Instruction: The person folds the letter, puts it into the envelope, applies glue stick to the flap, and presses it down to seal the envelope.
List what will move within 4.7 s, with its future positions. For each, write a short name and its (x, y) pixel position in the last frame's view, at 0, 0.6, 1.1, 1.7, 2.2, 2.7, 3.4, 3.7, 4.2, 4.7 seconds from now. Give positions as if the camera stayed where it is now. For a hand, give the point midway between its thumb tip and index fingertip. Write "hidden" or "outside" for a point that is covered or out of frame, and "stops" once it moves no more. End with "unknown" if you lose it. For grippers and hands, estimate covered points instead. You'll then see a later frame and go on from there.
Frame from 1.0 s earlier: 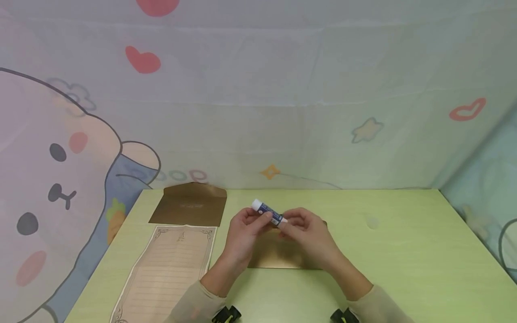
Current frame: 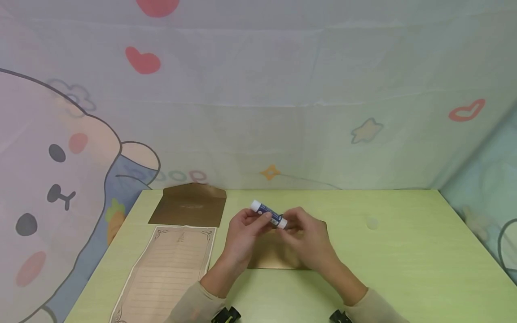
blue and white glue stick: (269, 214) (269, 213) (269, 213) (271, 214) (284, 207) (317, 206) (316, 221) (311, 225) (302, 234) (286, 231)
left hand: (267, 211) (267, 211) (267, 210) (268, 211) (266, 211) (266, 224) (266, 240) stops
right hand: (277, 221) (276, 219) (277, 220) (277, 216) (288, 209) (317, 203) (312, 214) (305, 218) (294, 226) (279, 223)

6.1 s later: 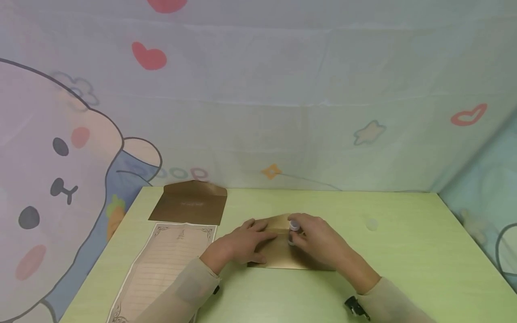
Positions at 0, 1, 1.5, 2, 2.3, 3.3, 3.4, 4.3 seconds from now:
blue and white glue stick: (293, 231) (296, 229) (302, 229) (283, 233) (280, 232) (307, 223) (310, 221) (292, 198)
right hand: (285, 223) (288, 222) (294, 224) (277, 224) (273, 224) (302, 217) (306, 214) (299, 200)

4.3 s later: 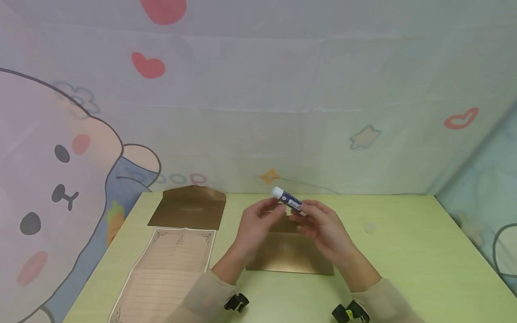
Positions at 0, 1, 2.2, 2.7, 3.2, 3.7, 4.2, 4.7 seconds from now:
blue and white glue stick: (289, 201) (277, 206) stops
right hand: (297, 203) (285, 212) stops

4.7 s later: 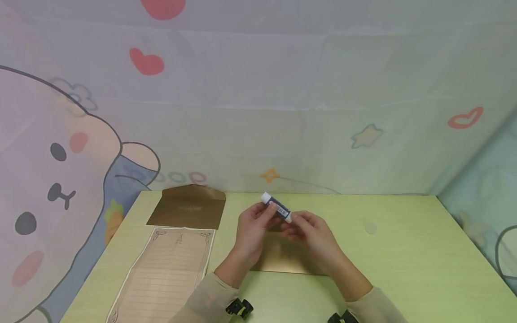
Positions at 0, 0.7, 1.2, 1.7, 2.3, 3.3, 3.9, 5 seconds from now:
blue and white glue stick: (277, 207) (278, 207) (277, 206) (272, 205) (258, 206) (262, 218) (269, 218) (275, 223)
translucent glue stick cap: (371, 227) (371, 227) (371, 227) (371, 227) hidden (370, 224) (317, 208) (286, 221)
left hand: (275, 201) (274, 201) (274, 201) (270, 198) (260, 198) (263, 216) (268, 215) (273, 222)
right hand: (285, 213) (285, 212) (285, 213) (291, 207) (340, 204) (357, 218) (311, 205) (285, 216)

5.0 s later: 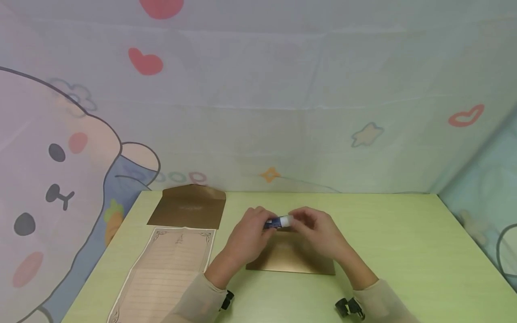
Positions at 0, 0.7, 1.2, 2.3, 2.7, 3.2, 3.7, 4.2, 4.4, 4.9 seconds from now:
blue and white glue stick: (275, 223) (275, 223) (275, 224) (276, 226) (273, 217) (275, 218) (280, 219) (285, 219) (293, 216) (322, 210)
translucent glue stick cap: (287, 221) (287, 221) (288, 223) (287, 224) (281, 211) (270, 208) (268, 211) (273, 209) (281, 206) (311, 200)
left hand: (273, 222) (274, 222) (274, 223) (276, 224) (274, 216) (273, 214) (275, 215) (276, 214) (273, 210) (265, 212)
right hand: (285, 216) (285, 219) (284, 219) (285, 220) (287, 212) (279, 219) (279, 222) (282, 221) (289, 217) (317, 211)

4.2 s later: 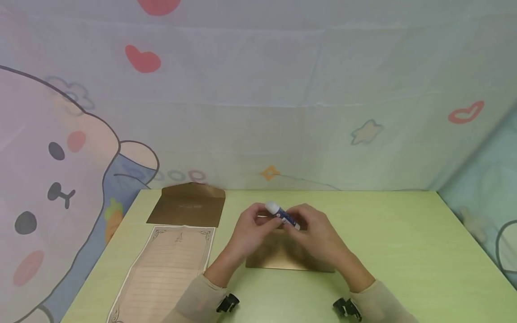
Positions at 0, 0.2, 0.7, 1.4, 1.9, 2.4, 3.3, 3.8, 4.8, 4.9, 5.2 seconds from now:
blue and white glue stick: (284, 216) (291, 213) (320, 207) (363, 206) (374, 212) stops
translucent glue stick cap: (272, 207) (280, 203) (309, 198) (353, 200) (364, 206) stops
left hand: (275, 211) (272, 207) (264, 210) (255, 216) stops
right hand: (281, 218) (288, 215) (316, 208) (356, 209) (370, 214) (370, 215) (369, 212) (344, 206) (311, 219) stops

